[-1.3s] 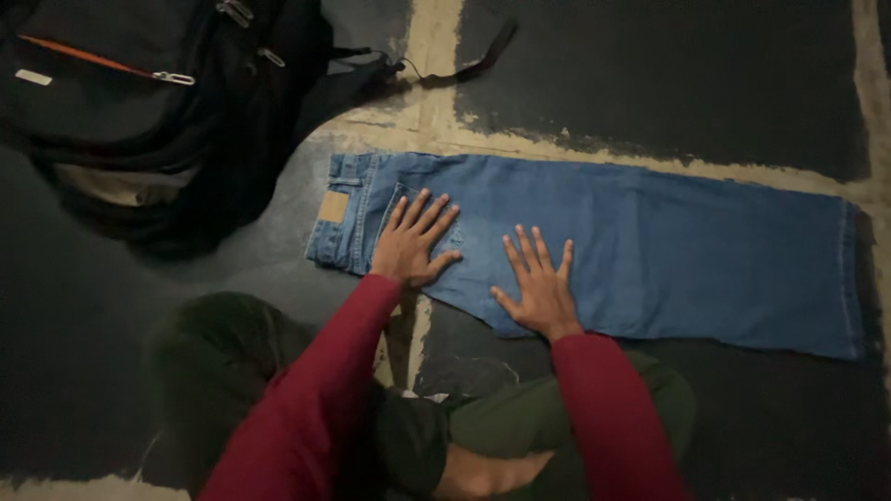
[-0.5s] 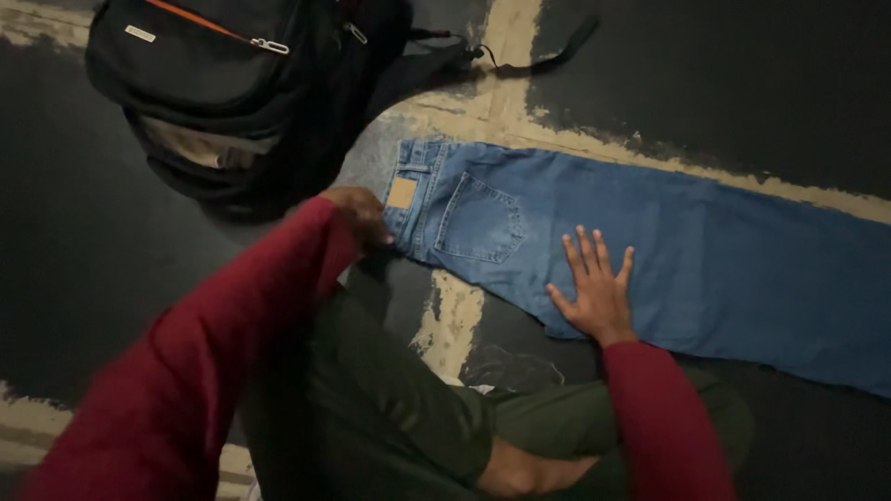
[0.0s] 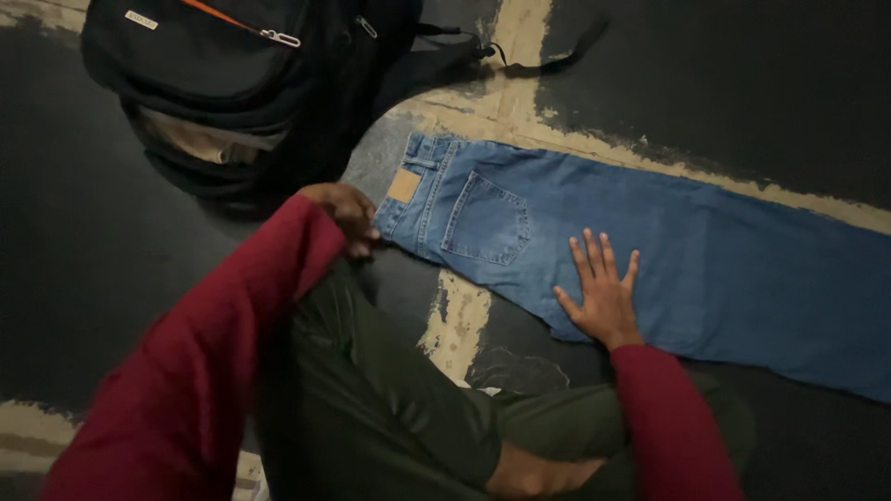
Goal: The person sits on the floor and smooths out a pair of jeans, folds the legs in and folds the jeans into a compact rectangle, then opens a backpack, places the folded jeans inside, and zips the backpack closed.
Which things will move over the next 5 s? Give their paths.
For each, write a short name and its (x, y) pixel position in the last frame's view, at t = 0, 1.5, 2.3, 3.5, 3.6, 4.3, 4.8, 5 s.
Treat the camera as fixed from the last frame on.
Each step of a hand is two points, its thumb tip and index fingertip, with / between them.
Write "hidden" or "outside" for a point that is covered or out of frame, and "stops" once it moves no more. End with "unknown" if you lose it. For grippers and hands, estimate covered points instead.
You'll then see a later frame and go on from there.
blue jeans: (643, 262) (624, 259) (631, 246) (631, 246) (631, 246) (631, 246) (631, 246) (648, 231)
left hand: (377, 234)/(379, 232) (408, 169)/(389, 162) (488, 242)/(498, 189) (549, 251)/(558, 197) (547, 249)/(558, 196) (677, 329)/(699, 280) stops
right hand: (556, 289)/(574, 239) (507, 281)/(527, 239) (508, 283)/(531, 237) (623, 254)/(661, 215) (615, 271)/(650, 227) (703, 288)/(736, 249) (833, 324)/(884, 349) (870, 365)/outside

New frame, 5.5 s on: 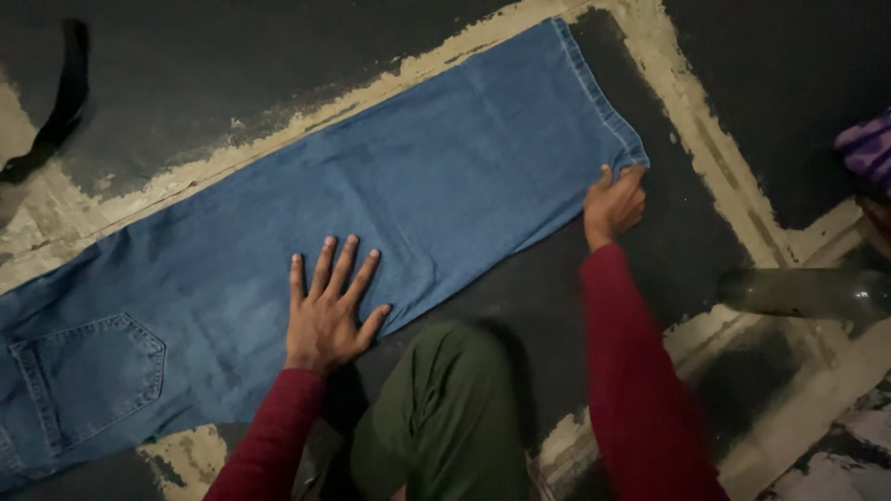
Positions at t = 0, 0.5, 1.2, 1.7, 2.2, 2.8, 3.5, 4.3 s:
blue jeans: (309, 230) (289, 238) (296, 257) (304, 264) (205, 199) (299, 255) (298, 261) (167, 334)
left hand: (387, 305)/(373, 251) (383, 305)/(370, 251) (70, 307)/(16, 244) (46, 323)/(40, 279) outside (138, 449)/(141, 391) (289, 343)/(275, 293) (42, 370)/(18, 354)
right hand: (606, 170)/(625, 174) (602, 164)/(637, 162) (483, 162)/(483, 133) (459, 141)/(436, 91) (479, 45)/(474, 15) (538, 211)/(539, 199) (536, 120)/(552, 96) (267, 326)/(263, 295)

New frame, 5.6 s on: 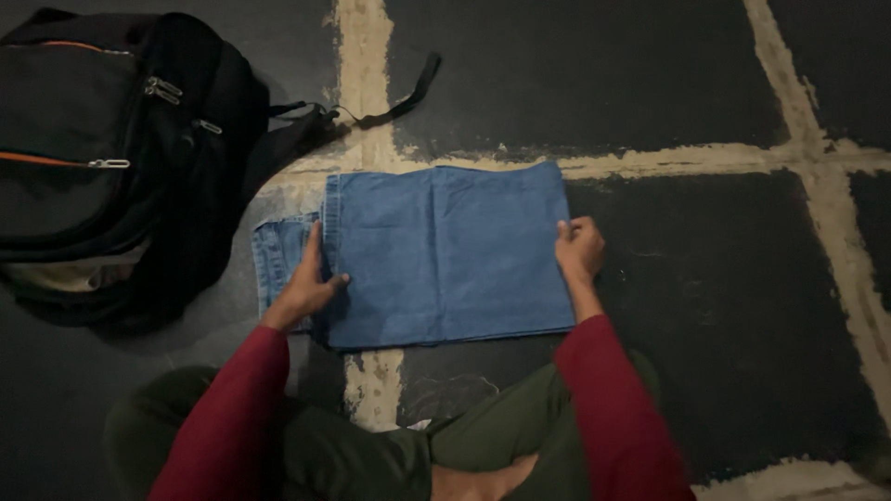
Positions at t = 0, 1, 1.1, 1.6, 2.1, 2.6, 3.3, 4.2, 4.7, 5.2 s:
left hand: (350, 277)/(315, 218) (473, 286)/(463, 238) (429, 259)/(411, 215) (508, 261)/(498, 216) (383, 201)/(355, 171) (471, 316)/(454, 269) (427, 276)/(413, 233) (454, 269)/(446, 224) (451, 274)/(444, 227) (405, 249)/(396, 208)
right hand: (562, 229)/(573, 231) (481, 252)/(492, 216) (480, 255)/(491, 218) (481, 260)/(493, 219) (477, 257)/(489, 220) (478, 256)/(489, 219) (468, 249)/(476, 212) (498, 202)/(529, 159) (499, 286)/(495, 236) (550, 227)/(565, 194)

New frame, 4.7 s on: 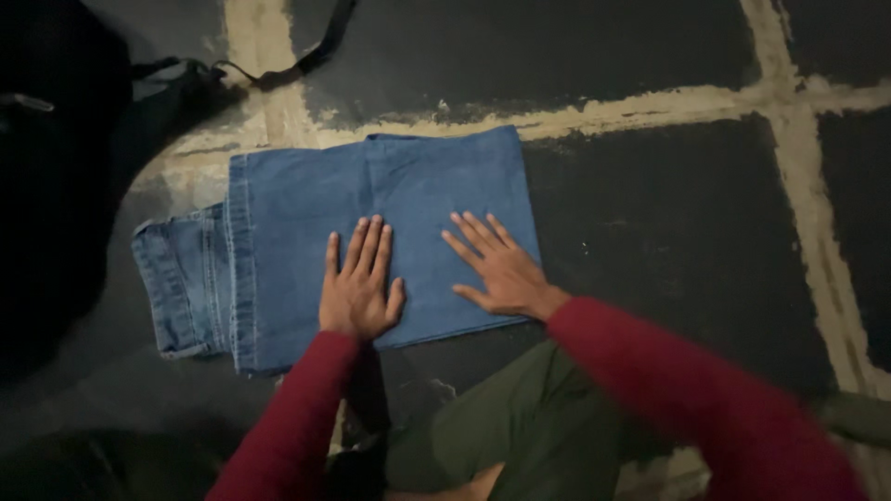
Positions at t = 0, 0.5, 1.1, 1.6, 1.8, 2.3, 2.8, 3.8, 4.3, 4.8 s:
blue jeans: (348, 248) (348, 248) (355, 251) (320, 125) (366, 241) (374, 271) stops
left hand: (397, 284)/(384, 230) (340, 257)/(324, 209) (236, 244)/(212, 209) (213, 191)/(193, 176) (252, 306)/(283, 284) (395, 304)/(387, 271) (406, 335)/(375, 273) (265, 228)/(302, 248) (202, 240)/(317, 253) (82, 236)/(242, 248)
right hand: (454, 292)/(447, 234) (510, 217)/(526, 177) (488, 179)/(490, 140) (582, 120)/(588, 119) (554, 267)/(535, 237) (411, 274)/(408, 233) (402, 276)/(401, 227) stops

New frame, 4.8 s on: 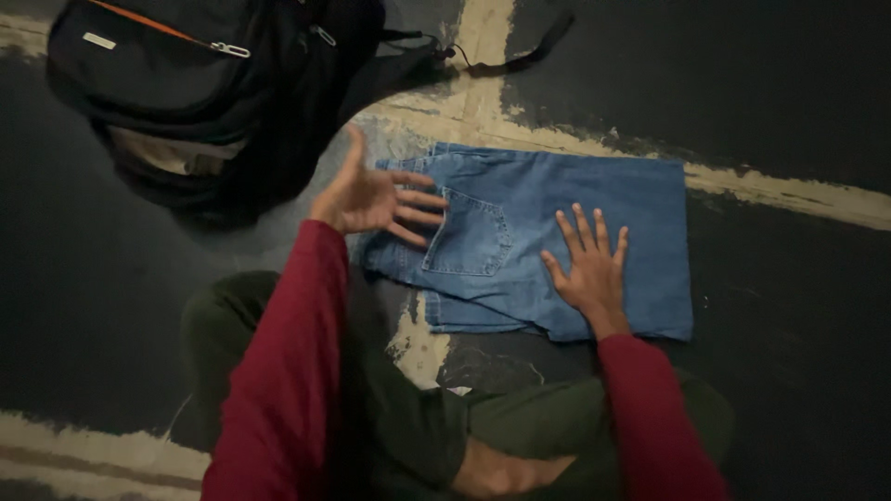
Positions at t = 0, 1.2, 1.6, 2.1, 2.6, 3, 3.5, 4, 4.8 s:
blue jeans: (529, 241) (529, 241) (533, 236) (536, 236) (538, 236) (535, 233) (528, 238) (531, 233) (531, 223)
left hand: (350, 128)/(428, 182) (503, 202)/(495, 154) (502, 200)/(491, 148) (505, 200)/(489, 150) (504, 198)/(488, 146) (503, 199)/(486, 146) (499, 158)/(490, 150) (394, 156)/(382, 135) (498, 231)/(495, 186)
right hand: (546, 252)/(561, 212) (549, 187)/(554, 154) (533, 149)/(542, 151) (629, 134)/(640, 157) (503, 139)/(508, 155) (655, 139)/(659, 141) (559, 227)/(577, 184) (563, 225)/(582, 181) (638, 221)/(676, 197)

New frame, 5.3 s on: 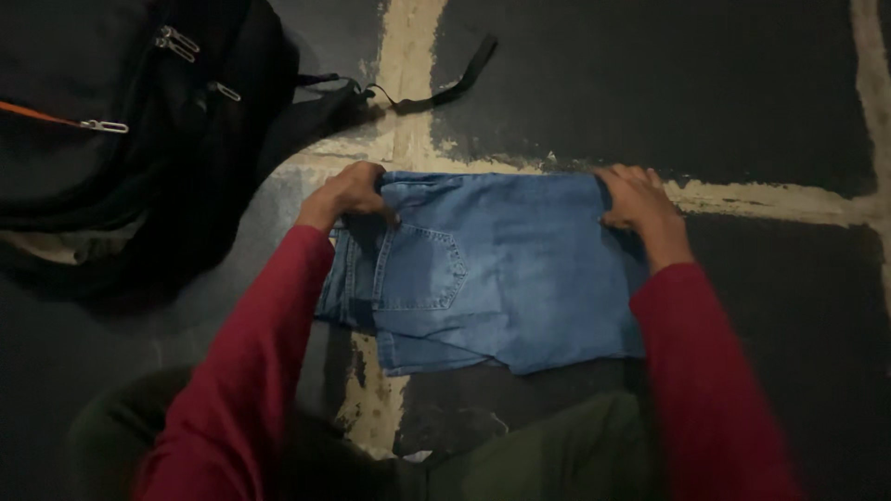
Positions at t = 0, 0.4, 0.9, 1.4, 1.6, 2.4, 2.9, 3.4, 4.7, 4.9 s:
blue jeans: (487, 269) (489, 229) (496, 215) (483, 258) (490, 254) (408, 260) (396, 267) (396, 272) (396, 272) (406, 267)
left hand: (393, 220)/(382, 176) (390, 182)/(390, 123) (376, 288)/(388, 269) (425, 328)/(423, 266) (425, 329)/(426, 266) (352, 204)/(369, 218) (334, 231)/(309, 223) (357, 247)/(319, 208) (384, 286)/(330, 251) (375, 279)/(316, 245)
right hand: (603, 222)/(597, 169) (640, 187)/(643, 153) (684, 260)/(680, 250) (626, 283)/(662, 269) (631, 280)/(647, 250) (337, 324)/(345, 296) (419, 297)/(434, 250) (415, 235)/(429, 187) (434, 293)/(462, 252) (476, 262)/(505, 241)

